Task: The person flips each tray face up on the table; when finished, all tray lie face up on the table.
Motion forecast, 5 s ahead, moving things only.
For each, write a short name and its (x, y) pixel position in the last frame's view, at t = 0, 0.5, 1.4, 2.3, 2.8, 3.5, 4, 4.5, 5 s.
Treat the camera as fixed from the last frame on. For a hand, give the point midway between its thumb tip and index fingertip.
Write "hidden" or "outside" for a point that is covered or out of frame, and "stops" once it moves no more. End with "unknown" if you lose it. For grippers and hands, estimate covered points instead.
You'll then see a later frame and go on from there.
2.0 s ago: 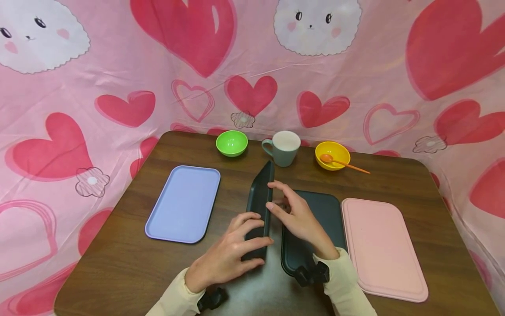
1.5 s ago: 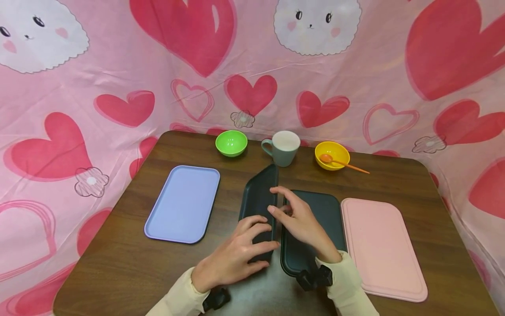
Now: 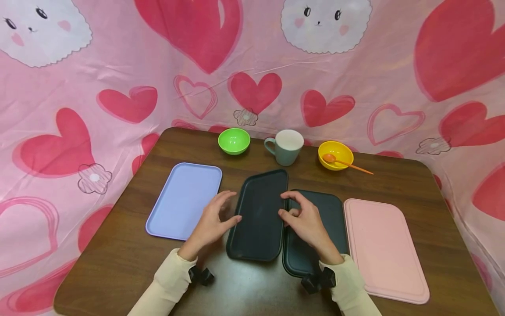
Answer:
dark green tray: (260, 215) (259, 214) (259, 213) (258, 210) (254, 206) (249, 207) stops
left hand: (239, 208) (238, 213) (239, 214) (231, 206) (227, 203) (226, 203) (229, 205) stops

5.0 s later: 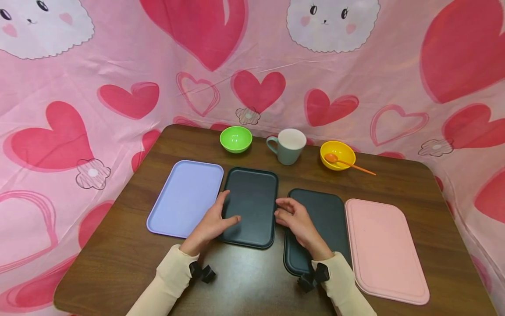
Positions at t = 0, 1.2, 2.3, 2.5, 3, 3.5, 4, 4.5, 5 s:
left hand: (233, 205) (233, 202) (277, 232) (284, 239) (292, 249) (296, 257) (301, 261) (302, 258) (302, 252)
right hand: (276, 209) (281, 207) (330, 195) (333, 196) (336, 198) (334, 202) stops

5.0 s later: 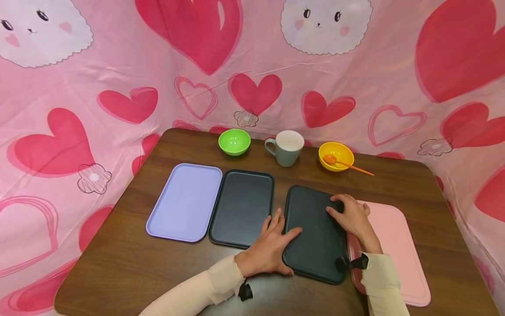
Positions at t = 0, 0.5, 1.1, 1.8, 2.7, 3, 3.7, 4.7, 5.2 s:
dark green tray: (315, 233) (311, 228) (310, 228) (310, 228) (311, 228) (311, 227) (313, 227) (312, 222) (314, 221)
left hand: (300, 254) (297, 244) (299, 247) (301, 249) (304, 250) (305, 251) (308, 254) (314, 259) (316, 262)
right hand: (331, 205) (329, 202) (328, 202) (323, 201) (318, 200) (318, 200) (319, 199) (322, 197) (324, 199)

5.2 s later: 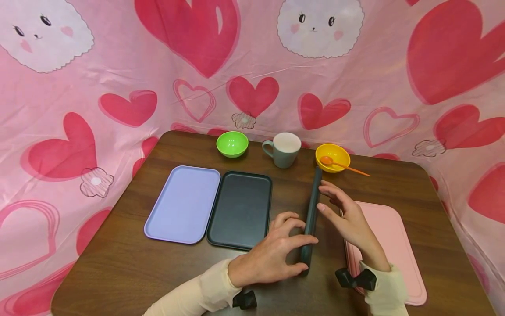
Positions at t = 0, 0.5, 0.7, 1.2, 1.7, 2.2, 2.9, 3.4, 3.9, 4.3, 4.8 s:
left hand: (314, 260) (318, 260) (321, 259) (328, 261) (336, 263) (342, 265) (335, 260) (306, 240) (293, 235) (291, 232) (293, 230)
right hand: (321, 198) (321, 199) (323, 199) (327, 199) (329, 202) (333, 202) (337, 203) (338, 202) (342, 200) (346, 198) (349, 199)

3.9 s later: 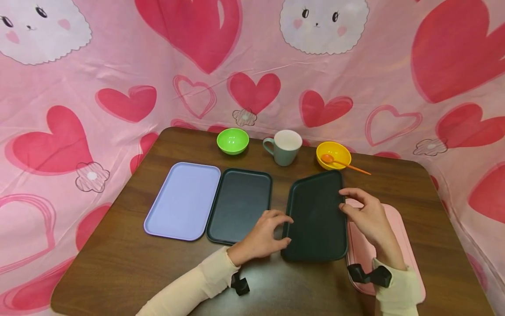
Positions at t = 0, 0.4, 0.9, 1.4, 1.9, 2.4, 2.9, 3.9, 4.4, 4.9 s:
dark green tray: (316, 217) (318, 215) (320, 214) (322, 214) (322, 216) (319, 217) (315, 216) (306, 216) stops
left hand: (293, 233) (291, 231) (293, 228) (295, 225) (295, 225) (293, 224) (288, 225) (284, 225) (288, 226) (290, 228)
right hand: (343, 198) (347, 197) (349, 198) (353, 201) (352, 204) (350, 209) (346, 211) (336, 215) stops

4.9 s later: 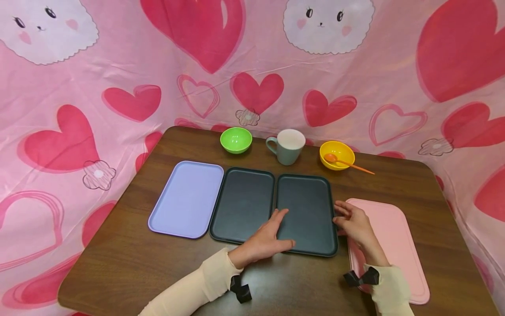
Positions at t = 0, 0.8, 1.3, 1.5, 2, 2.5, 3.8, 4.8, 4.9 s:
left hand: (292, 226) (293, 227) (311, 237) (322, 246) (357, 284) (362, 292) (374, 278) stops
right hand: (336, 212) (341, 212) (375, 208) (383, 210) (397, 210) (401, 210) (398, 213) stops

